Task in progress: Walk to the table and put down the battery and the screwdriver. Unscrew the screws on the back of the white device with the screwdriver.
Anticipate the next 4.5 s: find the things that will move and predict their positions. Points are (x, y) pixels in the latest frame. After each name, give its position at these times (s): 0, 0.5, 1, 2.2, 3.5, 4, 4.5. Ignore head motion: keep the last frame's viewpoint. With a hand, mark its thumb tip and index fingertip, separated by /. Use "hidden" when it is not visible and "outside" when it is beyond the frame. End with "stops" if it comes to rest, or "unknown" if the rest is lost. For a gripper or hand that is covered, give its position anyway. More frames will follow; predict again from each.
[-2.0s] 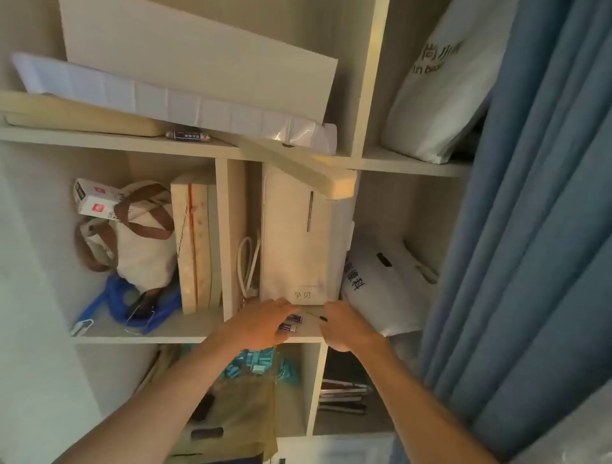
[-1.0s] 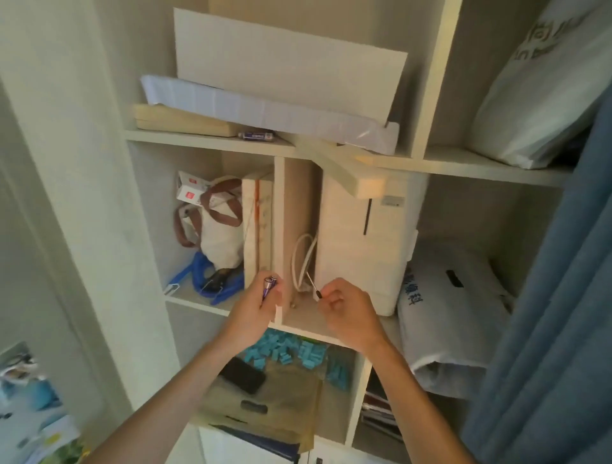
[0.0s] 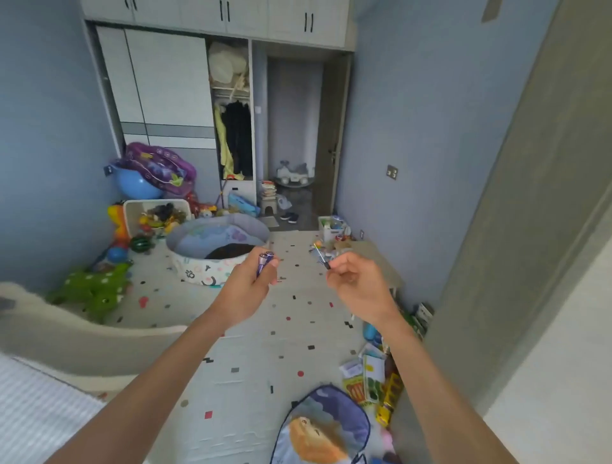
small black-handled screwdriver: (324, 261) (291, 205) (278, 176) (343, 157) (366, 241) (367, 249) (361, 250)
blue AA battery: (262, 263) (249, 210) (249, 175) (333, 151) (362, 242) (361, 252) (360, 251)
blue AA battery: (268, 259) (252, 208) (251, 174) (335, 151) (363, 243) (362, 253) (362, 252)
left hand: (275, 257)/(275, 268) (258, 205)/(258, 211) (254, 171)/(254, 176) (335, 150)/(334, 151) (361, 242)/(361, 243) (359, 254)/(362, 253) (359, 253)/(363, 253)
right hand: (332, 278)/(329, 272) (294, 213)/(293, 209) (280, 180)/(279, 180) (343, 160)/(343, 159) (365, 243)/(365, 242) (366, 252)/(366, 250) (361, 252)/(361, 250)

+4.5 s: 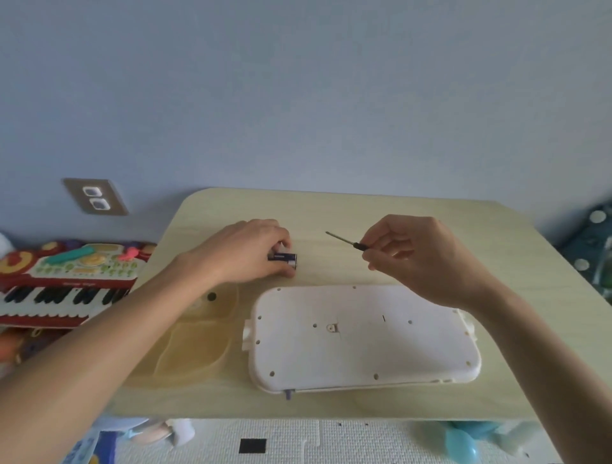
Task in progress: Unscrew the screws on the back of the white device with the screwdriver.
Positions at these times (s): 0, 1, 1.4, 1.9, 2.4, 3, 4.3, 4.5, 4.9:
small black-handled screwdriver: (355, 245) (353, 317) (346, 323) (335, 324) (339, 330) (344, 329) (442, 280) (441, 282) (433, 289)
left hand: (298, 272)/(291, 252) (306, 410)/(315, 286) (308, 407)/(315, 288) (307, 408)/(318, 287) (309, 405)/(316, 289) (307, 402)/(313, 286) stops
right hand: (370, 254)/(366, 250) (386, 288)/(375, 293) (371, 287)/(360, 296) (343, 281)/(349, 282) (352, 292)/(354, 295) (378, 293)/(359, 306) (454, 275)/(452, 279) (452, 280)/(449, 277) (434, 268)/(430, 253)

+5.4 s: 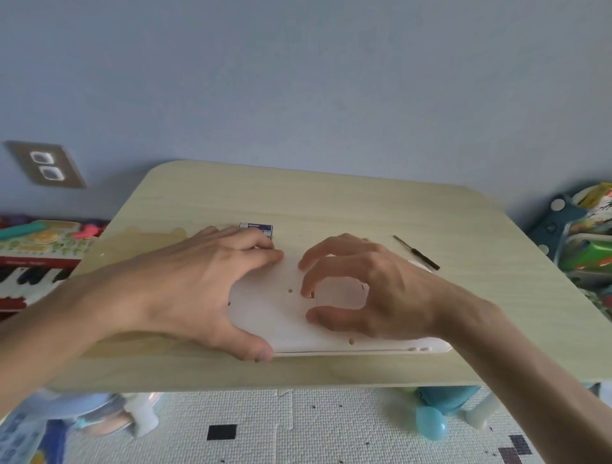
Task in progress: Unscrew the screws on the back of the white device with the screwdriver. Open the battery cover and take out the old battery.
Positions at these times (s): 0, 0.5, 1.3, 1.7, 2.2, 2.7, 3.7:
white battery cover: (338, 293) (338, 293) (338, 293) (338, 293) (338, 293) (343, 289) (483, 301)
left hand: (279, 360)/(294, 248) (276, 364)/(296, 249) (273, 363)/(292, 257) (271, 362)/(294, 253) (273, 364)/(293, 256) (269, 360)/(292, 259) (262, 366)/(288, 260)
right hand: (308, 312)/(304, 294) (309, 300)/(320, 299) (302, 297)/(303, 299) (319, 321)/(297, 295) (321, 315)/(311, 300) (326, 294)/(321, 276) (462, 294)/(449, 262)

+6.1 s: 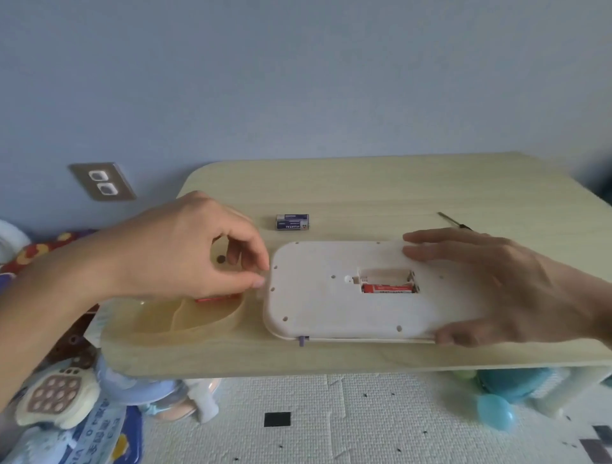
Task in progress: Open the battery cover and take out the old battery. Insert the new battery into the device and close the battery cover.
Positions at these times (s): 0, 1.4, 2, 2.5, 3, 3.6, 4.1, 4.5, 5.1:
blue AA battery: (293, 226) (293, 226) (293, 226) (293, 226) (293, 226) (301, 224) (300, 226) (375, 225) (410, 278)
red AA battery: (388, 288) (388, 290) (390, 284) (267, 259) (228, 301) (216, 303) stops
left hand: (269, 286)/(266, 276) (417, 305)/(415, 289) (404, 289)/(406, 279) (274, 265)/(287, 245) (234, 307)/(242, 299) (300, 222)/(302, 216) (298, 230)/(297, 229) (361, 235)/(376, 220) (397, 283)/(406, 278)
right hand: (443, 355)/(395, 251) (438, 346)/(398, 252) (437, 342)/(398, 255) (440, 341)/(402, 244) (424, 357)/(389, 258) (442, 347)/(402, 248) stops

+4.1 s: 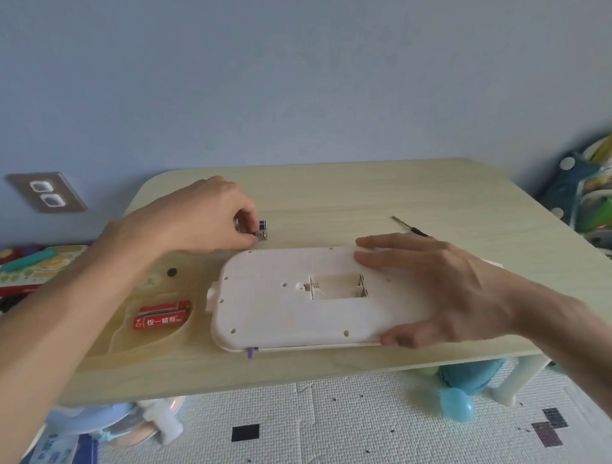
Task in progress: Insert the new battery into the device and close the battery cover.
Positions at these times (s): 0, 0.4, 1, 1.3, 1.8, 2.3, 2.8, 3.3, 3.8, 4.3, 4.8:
blue AA battery: (254, 234) (317, 233) (353, 283) (343, 283) stops
blue AA battery: (260, 225) (260, 225) (260, 225) (257, 226) (254, 228) (306, 240) (343, 291) (342, 294) (343, 293) (332, 296) (332, 296)
white battery cover: hidden hidden hidden hidden hidden hidden hidden hidden hidden (482, 273) (483, 256)
left hand: (255, 238)/(253, 237) (310, 242)/(324, 227) (348, 287)/(357, 282) (311, 271)/(315, 270) (252, 232)/(257, 226) (300, 248)/(309, 235) (339, 291)/(333, 289) (326, 293)/(333, 284) (332, 293)/(337, 290) (289, 360)/(318, 268) (286, 354)/(318, 266)
right hand: (390, 348)/(353, 252) (388, 349)/(352, 253) (390, 348)/(352, 254) (389, 347)/(352, 253) (388, 348)/(351, 253) (388, 346)/(352, 253) (389, 346)/(352, 254) (385, 344)/(351, 254) (385, 342)/(352, 252) (463, 267)/(441, 229) (471, 269)/(458, 248)

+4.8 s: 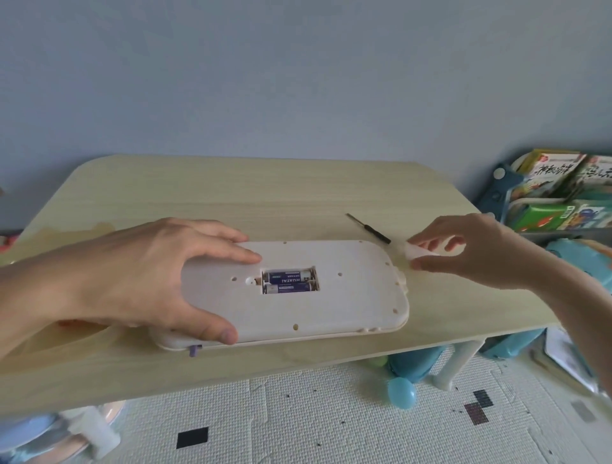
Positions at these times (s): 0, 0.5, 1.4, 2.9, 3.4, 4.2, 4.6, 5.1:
small black-handled screwdriver: (368, 229) (368, 229) (368, 229) (368, 229) (368, 229) (368, 229) (368, 229) (363, 208)
white battery cover: (427, 253) (292, 253) (288, 266) (284, 276) (285, 273) (290, 279) stops
left hand: (232, 350)/(271, 259) (238, 349)/(271, 259) (235, 349)/(269, 269) (260, 276)/(259, 272) (256, 276)/(249, 275) (259, 300)/(268, 284) (228, 367)/(264, 252) (226, 364)/(259, 247)
right hand: (416, 264)/(406, 245) (290, 270)/(282, 238) (291, 280)/(288, 257) (313, 288)/(299, 275) (298, 286)/(289, 260) (312, 283)/(301, 276) (367, 220)/(361, 207) (380, 216)/(379, 221)

